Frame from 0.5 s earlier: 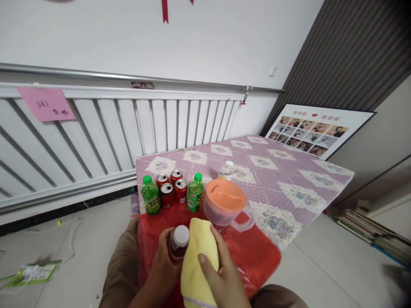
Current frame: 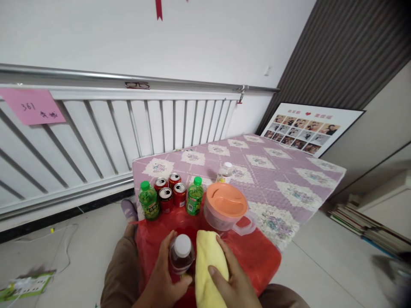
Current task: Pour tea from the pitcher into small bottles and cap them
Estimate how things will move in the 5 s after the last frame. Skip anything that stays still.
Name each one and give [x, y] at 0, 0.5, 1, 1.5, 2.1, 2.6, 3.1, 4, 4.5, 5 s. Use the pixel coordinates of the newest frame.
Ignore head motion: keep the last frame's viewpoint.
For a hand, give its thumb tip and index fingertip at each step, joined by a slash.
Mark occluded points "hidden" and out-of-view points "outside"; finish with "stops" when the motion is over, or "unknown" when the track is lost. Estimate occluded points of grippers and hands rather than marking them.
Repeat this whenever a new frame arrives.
small white-capped tea bottle: [182, 255] [183, 254] [183, 252] [183, 253] [184, 253] [182, 250] [182, 248] [184, 245] stops
yellow cloth: [210, 269] [184, 251] [208, 255] [206, 259] [209, 265] [203, 269] [203, 269] [206, 270] [200, 266] [204, 269]
right hand: [212, 263]/[216, 237] [189, 255]/[188, 217] [209, 250]/[209, 226] [207, 254]/[210, 231] [212, 256]/[216, 236] [205, 258]/[210, 236] [203, 258]/[207, 234] [209, 257]/[214, 236] [202, 255]/[209, 232] [205, 259]/[212, 236]

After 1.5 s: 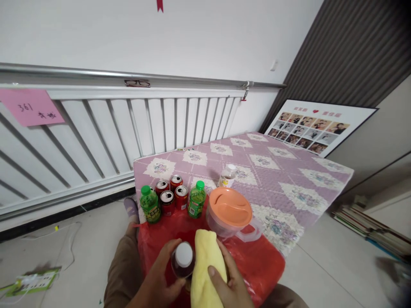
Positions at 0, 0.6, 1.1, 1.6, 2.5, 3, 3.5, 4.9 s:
small white-capped tea bottle: [184, 261] [185, 262] [184, 257] [183, 255] [185, 252] [181, 252] [183, 253] [183, 256]
yellow cloth: [207, 269] [211, 275] [205, 278] [205, 278] [208, 280] [201, 275] [206, 278] [205, 269]
left hand: [175, 278]/[180, 242] [171, 281]/[177, 231] [178, 274]/[179, 238] [183, 268]/[175, 241] [177, 271]/[179, 234] [182, 266]/[176, 238] [175, 267]/[183, 228] [176, 274]/[172, 247]
right hand: [208, 264]/[212, 238] [214, 266]/[218, 242] [207, 267]/[212, 243] [205, 267]/[209, 241] [211, 267]/[216, 243] [204, 265]/[211, 239] [207, 268]/[214, 242] [206, 254]/[211, 232]

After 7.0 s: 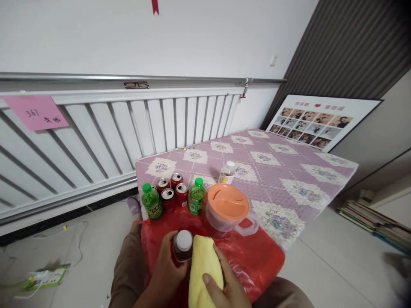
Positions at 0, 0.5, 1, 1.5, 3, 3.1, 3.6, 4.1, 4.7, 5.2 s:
yellow cloth: [205, 272] [205, 267] [201, 266] [201, 268] [209, 269] [207, 264] [207, 266] [203, 267] [209, 265] [186, 248]
left hand: [186, 257]/[177, 233] [181, 264]/[175, 236] [177, 265]/[181, 227] [189, 253]/[178, 231] [184, 258]/[172, 226] [183, 256]/[177, 227] [179, 264]/[172, 224] [182, 261]/[174, 229] [180, 262]/[176, 233] [186, 262]/[179, 233]
right hand: [208, 272]/[211, 245] [209, 265]/[213, 238] [205, 261]/[209, 235] [205, 273]/[209, 242] [214, 275]/[218, 247] [210, 265]/[215, 239] [210, 261]/[214, 238] [205, 260]/[210, 236] [212, 259]/[214, 234] [193, 251]/[180, 220]

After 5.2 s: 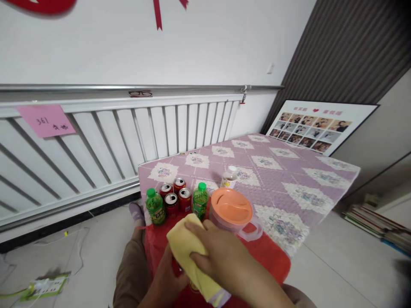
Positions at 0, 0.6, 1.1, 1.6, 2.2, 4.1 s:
yellow cloth: [191, 253] [209, 273] [206, 272] [202, 279] [201, 284] [208, 281]
left hand: [190, 268]/[183, 238] [188, 263]/[177, 239] [182, 272]/[176, 245] [183, 271]/[175, 237] [191, 264]/[179, 238] [199, 262]/[184, 231]
right hand: [199, 256]/[185, 225] [212, 266]/[211, 246] [211, 267]/[213, 241] [207, 293]/[210, 255] [203, 300]/[208, 262] [213, 291]/[217, 261]

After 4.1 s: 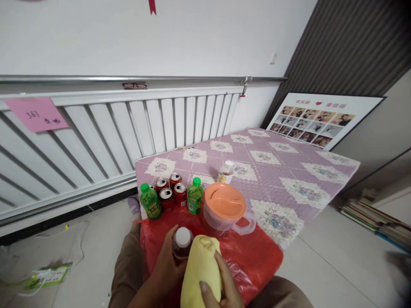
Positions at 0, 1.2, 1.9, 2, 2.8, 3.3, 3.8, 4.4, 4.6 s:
left hand: [192, 255]/[179, 224] [181, 264]/[169, 231] [182, 251]/[172, 225] [183, 249]/[171, 223] [183, 257]/[168, 222] [181, 255]/[177, 222] [185, 254]/[176, 229] [182, 255]/[172, 229] [183, 256]/[173, 230]
right hand: [206, 281]/[211, 253] [207, 265]/[211, 243] [202, 267]/[206, 246] [204, 264]/[207, 243] [207, 264]/[209, 242] [203, 259]/[207, 237] [204, 262]/[208, 237] stops

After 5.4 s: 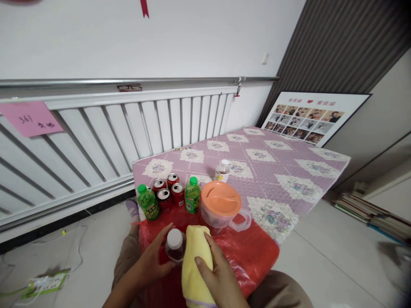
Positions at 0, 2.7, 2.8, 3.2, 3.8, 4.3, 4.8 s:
yellow cloth: [197, 266] [179, 250] [182, 244] [202, 258] [198, 263] [197, 266] [197, 269]
right hand: [200, 256]/[204, 233] [192, 251]/[176, 227] [191, 245]/[178, 222] [203, 244]/[201, 224] [203, 249]/[205, 229] [201, 254]/[205, 235] [201, 260]/[201, 240]

